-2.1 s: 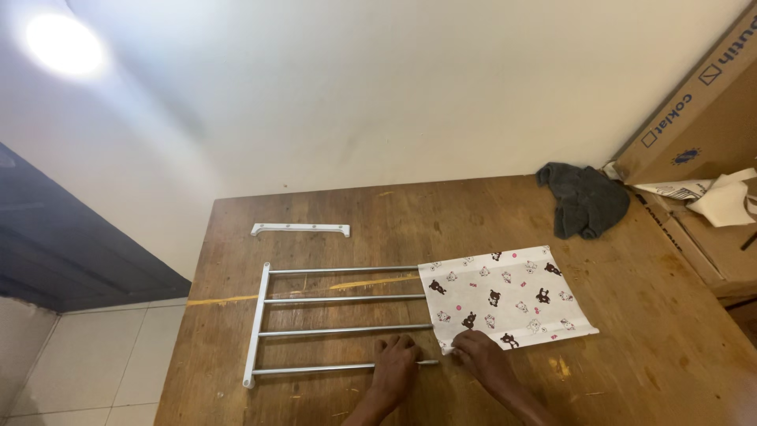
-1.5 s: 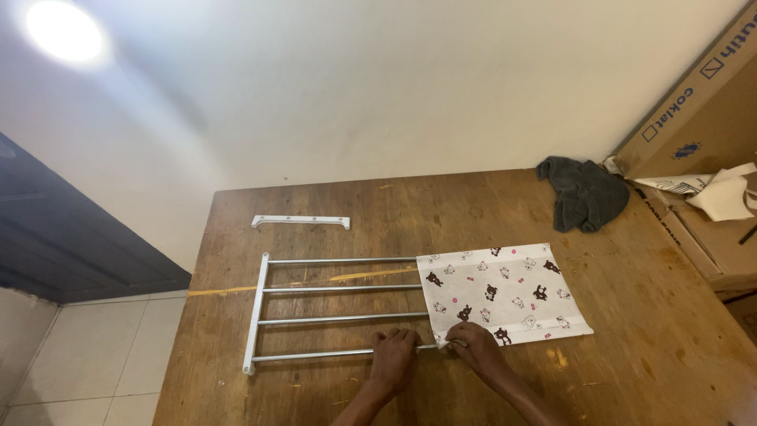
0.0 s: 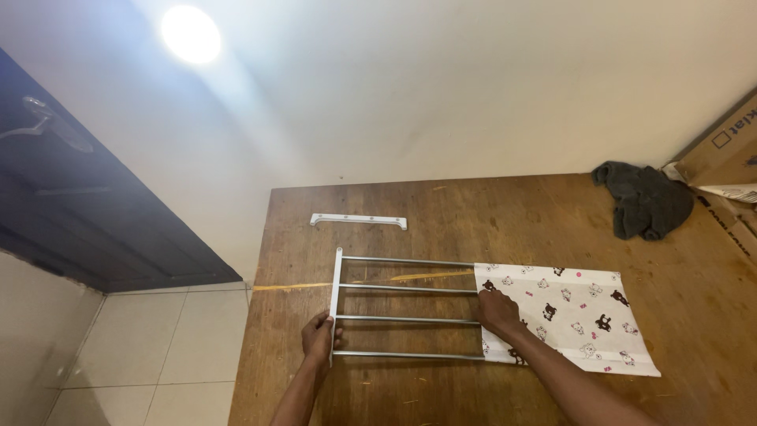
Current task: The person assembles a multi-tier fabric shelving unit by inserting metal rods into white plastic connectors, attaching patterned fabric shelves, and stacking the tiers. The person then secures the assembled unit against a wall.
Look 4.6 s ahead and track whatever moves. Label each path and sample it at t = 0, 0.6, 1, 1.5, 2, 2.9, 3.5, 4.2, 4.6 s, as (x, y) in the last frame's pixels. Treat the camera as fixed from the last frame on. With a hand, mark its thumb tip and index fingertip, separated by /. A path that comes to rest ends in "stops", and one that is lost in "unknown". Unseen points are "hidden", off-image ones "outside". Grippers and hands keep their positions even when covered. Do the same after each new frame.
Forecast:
white bear-patterned fabric sheet: (558, 317) (506, 318) (508, 318) (473, 320) (475, 323) (423, 329) (418, 333) (417, 331) (411, 330)
four-rod metal shelf frame with white end bar: (405, 306) (402, 315) (406, 316) (407, 317) (412, 322) (417, 329) (414, 333) stops
white plastic connector bar: (358, 219) (358, 219) (358, 219) (358, 219) (358, 219) (358, 219) (354, 232) (512, 315) (511, 337)
left hand: (335, 303)/(337, 298) (338, 316)/(341, 309) (342, 315)/(337, 305) (342, 320)/(337, 311) (343, 323)/(340, 315) (344, 330)/(341, 324) (347, 348)/(344, 341) (342, 336)/(338, 328) (336, 331)/(330, 319)
right hand: (466, 299)/(478, 303) (418, 310)/(435, 306) (428, 311)/(437, 310) (391, 313)/(401, 314) (440, 310)/(457, 281) (382, 299)/(401, 270) (380, 247)/(375, 233) (517, 337)/(528, 312) (509, 344)/(511, 329)

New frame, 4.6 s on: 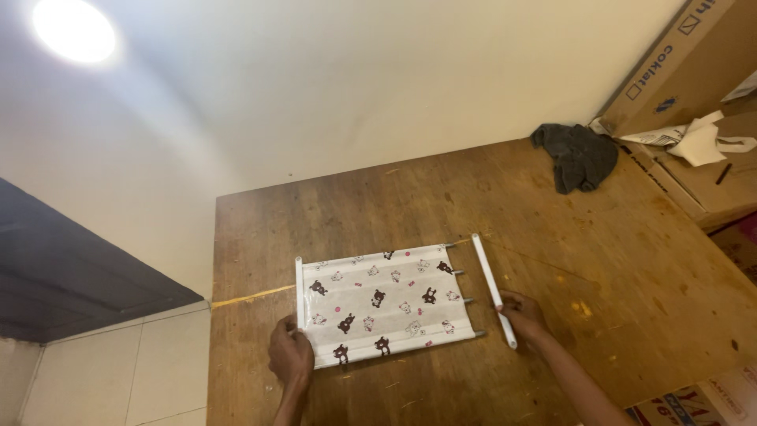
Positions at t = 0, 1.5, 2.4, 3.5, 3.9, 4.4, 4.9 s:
white bear-patterned fabric sheet: (383, 304) (379, 311) (385, 313) (389, 320) (393, 320) stops
four-rod metal shelf frame with white end bar: (382, 304) (378, 311) (385, 313) (390, 320) (393, 320) stops
left hand: (298, 323)/(289, 310) (449, 252)/(449, 246) (451, 249)/(454, 245) (449, 251)/(451, 242) (460, 285)/(457, 273) (464, 286)/(455, 270) (467, 306)/(464, 290)
right hand: (489, 297)/(488, 282) (465, 254)/(454, 248) (460, 252)/(451, 247) (454, 255)/(448, 243) (460, 273)/(455, 251) (463, 285)/(456, 277) (464, 292)/(457, 270)

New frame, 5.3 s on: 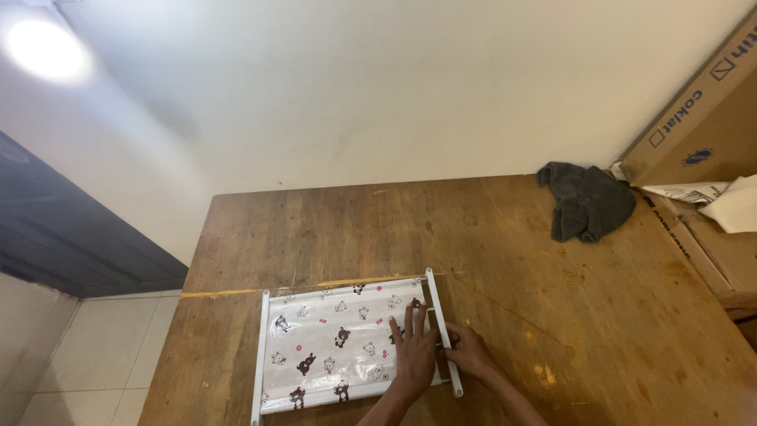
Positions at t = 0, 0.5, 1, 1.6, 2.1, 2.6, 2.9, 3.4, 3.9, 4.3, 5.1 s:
white bear-patterned fabric sheet: (348, 343) (348, 342) (348, 341) (345, 341) (349, 341) (345, 338) (337, 330) stops
four-rod metal shelf frame with white end bar: (348, 343) (348, 342) (348, 341) (345, 341) (349, 341) (345, 338) (337, 330) stops
white plastic connector bar: (442, 329) (446, 328) (445, 328) (443, 328) (444, 327) (441, 323) (431, 317) stops
left hand: (439, 345)/(437, 334) (439, 348)/(436, 326) (432, 347)/(433, 327) (436, 340)/(437, 333) (446, 374)/(443, 360) (440, 375)/(442, 352) (435, 366)/(440, 337) (431, 372)/(439, 343) (437, 360)/(433, 351) (430, 360)/(429, 338) (434, 358)/(427, 334)
right hand: (439, 349)/(429, 318) (440, 348)/(430, 312) (448, 343)/(441, 332) (442, 341)/(435, 329) (449, 368)/(448, 343) (451, 371)/(446, 337) (439, 358)/(433, 325) (437, 357)/(432, 331) (438, 354)/(432, 327) (443, 351)/(435, 336) (442, 363)/(435, 340)

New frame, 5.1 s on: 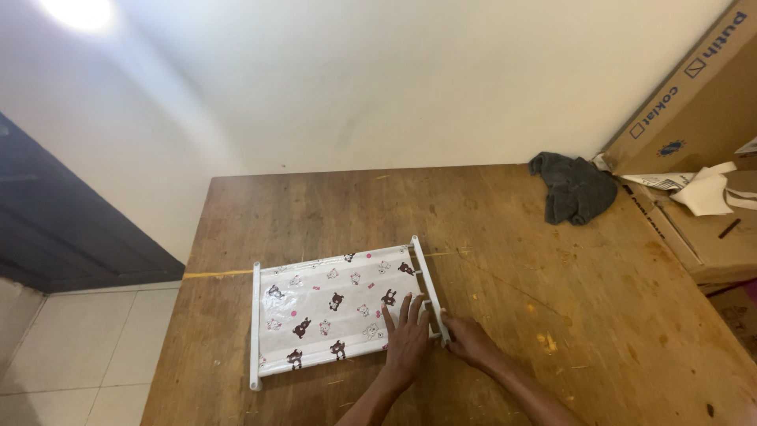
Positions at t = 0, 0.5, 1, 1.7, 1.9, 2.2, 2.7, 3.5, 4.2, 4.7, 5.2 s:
white bear-patterned fabric sheet: (339, 308) (340, 299) (344, 299) (362, 301) (362, 302) (364, 301) (365, 305) (368, 315) (366, 305) (364, 298) (365, 298)
four-rod metal shelf frame with white end bar: (339, 308) (340, 299) (344, 299) (362, 301) (362, 302) (364, 301) (365, 305) (368, 315) (366, 305) (364, 298) (365, 298)
white plastic connector bar: (431, 289) (425, 276) (427, 273) (442, 268) (443, 270) (445, 278) (446, 283) (450, 292) (448, 286) (444, 278) (444, 278)
left hand: (438, 333)/(430, 308) (392, 339)/(393, 322) (339, 306)/(315, 281) (313, 319)/(264, 308) (315, 322)/(267, 310) (304, 310)/(259, 301) (301, 278)/(263, 273) (300, 287)/(262, 276) (287, 307)/(270, 292) (323, 311)/(292, 285) (324, 310)/(291, 285)
right hand: (444, 339)/(436, 316) (425, 323)/(430, 305) (417, 323)/(440, 290) (445, 305)/(457, 291) (446, 310)/(460, 289) (442, 289)/(459, 280) (410, 256)/(418, 246) (414, 269)/(434, 243) (442, 289)/(456, 268) (393, 305)/(399, 268) (388, 325)/(385, 295)

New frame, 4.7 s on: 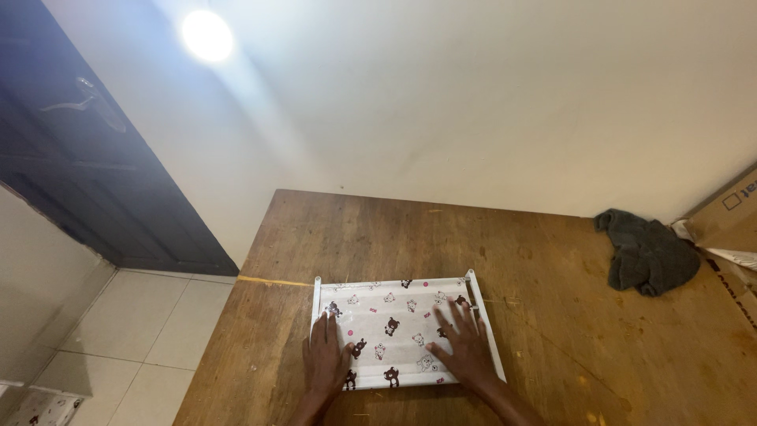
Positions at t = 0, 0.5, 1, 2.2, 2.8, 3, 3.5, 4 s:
white bear-patterned fabric sheet: (397, 331) (398, 331) (396, 331) (399, 315) (337, 287) (288, 309) outside outside
four-rod metal shelf frame with white end bar: (397, 331) (398, 331) (396, 331) (399, 315) (337, 287) (288, 309) outside outside
white plastic connector bar: (486, 324) (486, 324) (486, 324) (487, 309) (438, 268) (387, 265) (204, 311) outside
left hand: (354, 338)/(329, 305) (356, 336)/(328, 304) (357, 336)/(327, 305) (316, 350)/(308, 338) (235, 356)/(231, 339) (170, 408)/(164, 387) outside outside
right hand: (426, 344)/(438, 305) (418, 365)/(418, 331) (420, 363)/(419, 329) (494, 331)/(494, 319) (458, 297)/(453, 283) (413, 291)/(407, 278) (247, 322)/(237, 312) (9, 424)/(17, 400)

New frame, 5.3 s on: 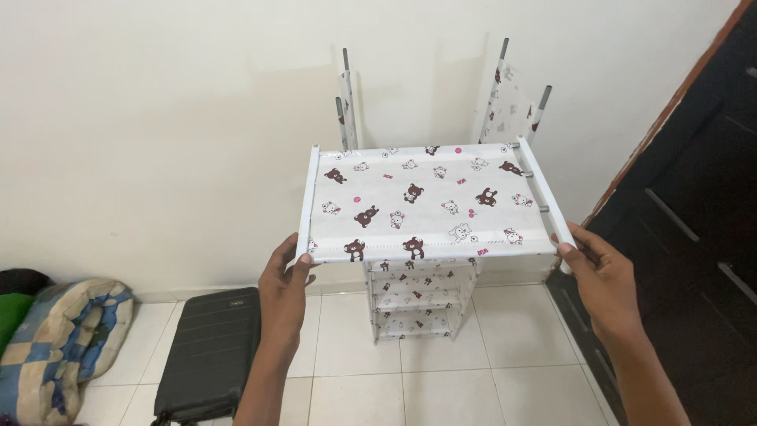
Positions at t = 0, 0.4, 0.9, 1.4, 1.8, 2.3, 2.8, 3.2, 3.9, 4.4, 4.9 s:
white bear-patterned fabric sheet: (422, 200) (411, 155) (436, 128) (415, 59) (408, 43) (405, 49) (395, 51) (393, 50) (406, 49) (414, 46) (413, 43)
four-rod metal shelf frame with white end bar: (422, 200) (411, 155) (436, 128) (415, 59) (408, 43) (405, 49) (395, 51) (393, 50) (406, 49) (414, 46) (413, 43)
white plastic connector bar: (545, 195) (515, 148) (544, 108) (518, 59) (500, 35) (503, 42) (484, 49) (484, 50) (484, 36) (480, 27) (467, 18)
left hand: (307, 255)/(296, 237) (320, 193)/(306, 179) (341, 140)/(348, 146) (336, 89)/(318, 69) (324, 88)/(306, 72) (316, 90)/(305, 78) (301, 81)/(294, 71) (300, 82)/(291, 74) (314, 114)/(315, 103) (337, 113)/(340, 109) (346, 121)/(350, 118)
right hand: (563, 247)/(563, 228) (537, 182)/(541, 172) (573, 108)/(573, 109) (561, 70)/(561, 74) (521, 70)/(530, 58) (516, 84)/(525, 66) (492, 84)/(501, 68) (500, 90)/(502, 76) (372, 106)/(360, 73) (338, 94)/(317, 82) (349, 101)/(326, 82)

